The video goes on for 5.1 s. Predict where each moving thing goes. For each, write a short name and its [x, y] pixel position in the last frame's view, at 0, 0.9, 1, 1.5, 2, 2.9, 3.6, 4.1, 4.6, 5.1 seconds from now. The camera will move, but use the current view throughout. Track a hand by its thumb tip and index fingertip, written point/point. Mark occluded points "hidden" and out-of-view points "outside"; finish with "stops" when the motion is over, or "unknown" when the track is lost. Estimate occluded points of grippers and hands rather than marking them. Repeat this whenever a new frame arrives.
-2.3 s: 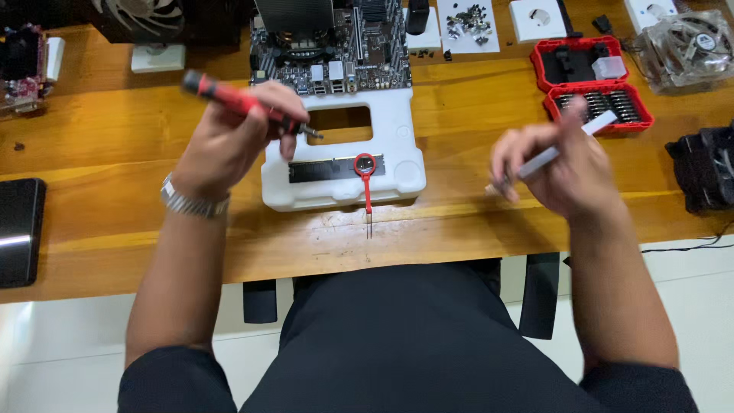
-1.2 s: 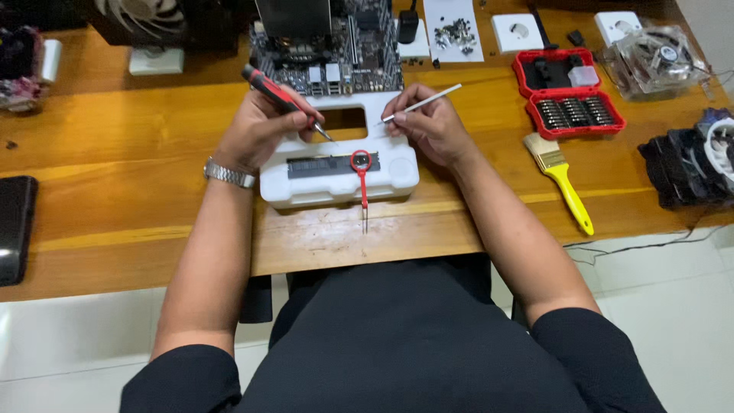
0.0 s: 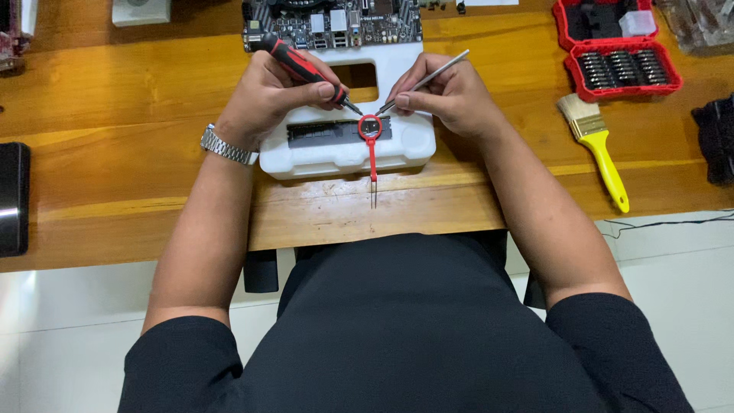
red and black screwdriver: [311, 75] [317, 79] [316, 79] [279, 55] [227, 99] [225, 103] [225, 107] [224, 106] [224, 121] [192, 129]
thin silver metal tool: [423, 81] [424, 83] [424, 84] [436, 80] [448, 90] [441, 86] [442, 88] [441, 87] [449, 80] [452, 63]
left hand: [336, 93]/[337, 87] [340, 100]/[341, 93] [340, 99]/[341, 92] [300, 72]/[304, 67] [247, 108]/[252, 104] [247, 115]/[250, 110] [249, 117]/[251, 112] [249, 116]/[251, 111] [252, 133]/[250, 119] [214, 129]/[218, 129]
right hand: [396, 104]/[406, 96] [396, 105]/[407, 98] [395, 105]/[406, 97] [412, 97]/[419, 91] [422, 108]/[430, 102] [414, 103]/[422, 98] [413, 105]/[419, 99] [413, 104]/[420, 100] [422, 93]/[422, 89] [424, 82]/[432, 72]

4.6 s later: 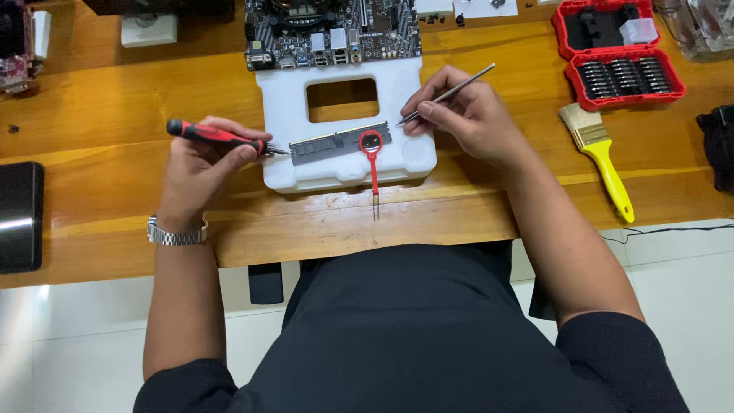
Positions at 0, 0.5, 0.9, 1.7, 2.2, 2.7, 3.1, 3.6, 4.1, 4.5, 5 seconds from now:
red and black screwdriver: [227, 139] [196, 149] [215, 135] [220, 124] [224, 132] [230, 136] [239, 135] [245, 133] [245, 132] [254, 130] [252, 135]
thin silver metal tool: [446, 95] [448, 79] [446, 78] [443, 82] [444, 95] [438, 97] [438, 96] [430, 99] [432, 97] [438, 100] [438, 107]
left hand: [254, 149]/[252, 136] [217, 148]/[221, 147] [228, 139]/[236, 139] [249, 130]/[250, 128] [269, 143]/[257, 135] [278, 149]/[262, 136] [282, 146]/[269, 135] [286, 146]/[274, 134] [285, 143]/[275, 131] [291, 143]/[280, 131] [292, 146]/[281, 137]
right hand: [420, 108]/[420, 104] [422, 98]/[429, 88] [430, 91]/[432, 89] [413, 107]/[419, 93] [411, 119]/[413, 110] [405, 121]/[408, 110] [408, 118]/[410, 110] [403, 122]/[406, 115] [403, 120]/[403, 115] [410, 121]/[409, 117] [409, 128]/[410, 123]

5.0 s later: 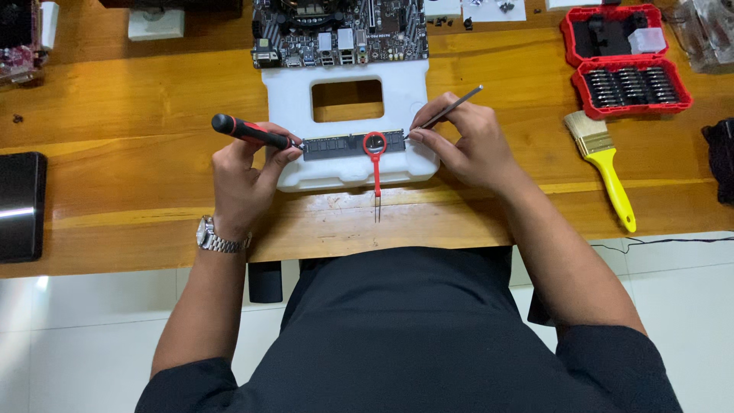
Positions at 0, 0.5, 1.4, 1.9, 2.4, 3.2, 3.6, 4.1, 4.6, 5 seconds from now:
red and black screwdriver: [257, 134] [257, 134] [253, 132] [294, 70] [313, 84] [230, 98] [238, 102] [254, 114] stops
thin silver metal tool: [444, 112] [444, 113] [445, 112] [444, 65] [432, 86] [457, 92] [446, 99] [441, 103] stops
left hand: [297, 147]/[286, 137] [295, 148]/[285, 136] [292, 146]/[279, 134] [334, 103]/[325, 86] [349, 116]/[345, 101] [274, 132]/[269, 115] [278, 143]/[279, 120] [290, 150]/[293, 127] stops
right hand: [415, 132]/[415, 127] [416, 132]/[417, 127] [414, 131]/[417, 126] [409, 101]/[416, 87] [401, 113]/[411, 103] [423, 117]/[427, 108] [414, 128]/[416, 119] [411, 131]/[414, 122] stops

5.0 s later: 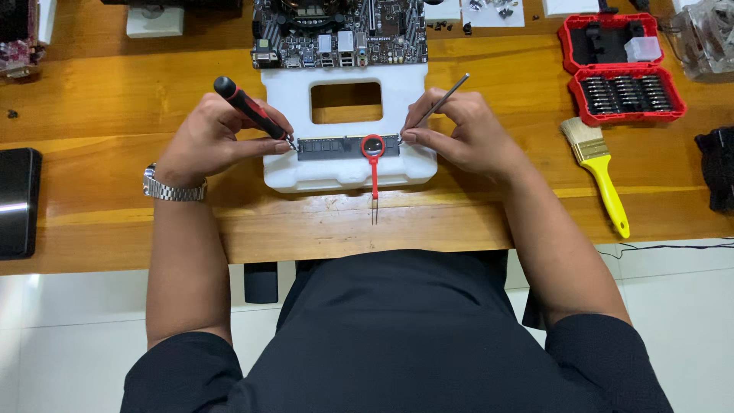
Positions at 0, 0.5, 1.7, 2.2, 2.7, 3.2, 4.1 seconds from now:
red and black screwdriver: [255, 114] [249, 113] [288, 87] [320, 93] [322, 103] stops
thin silver metal tool: [435, 108] [429, 108] [432, 88] [424, 96] stops
left hand: [287, 149]/[292, 129] [282, 151]/[289, 129] [327, 124]/[325, 103] [351, 130]/[351, 110] [356, 137]/[354, 118] stops
right hand: [407, 135]/[408, 127] [404, 136]/[403, 129] [398, 115]/[404, 107] [390, 122]/[398, 116] stops

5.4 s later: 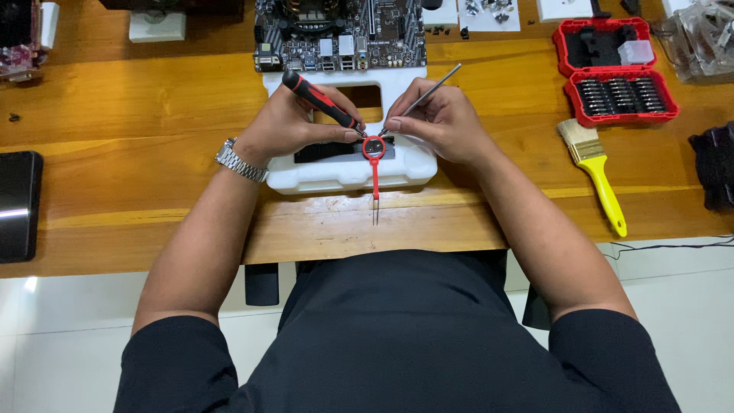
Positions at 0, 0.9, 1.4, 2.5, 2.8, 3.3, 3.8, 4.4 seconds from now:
right hand: [387, 125]/[393, 119] [387, 125]/[393, 118] [388, 125]/[393, 119] [402, 122]/[406, 107] [395, 127]/[398, 115] [399, 128]/[403, 114] [392, 129]/[400, 120] [392, 133]/[396, 120]

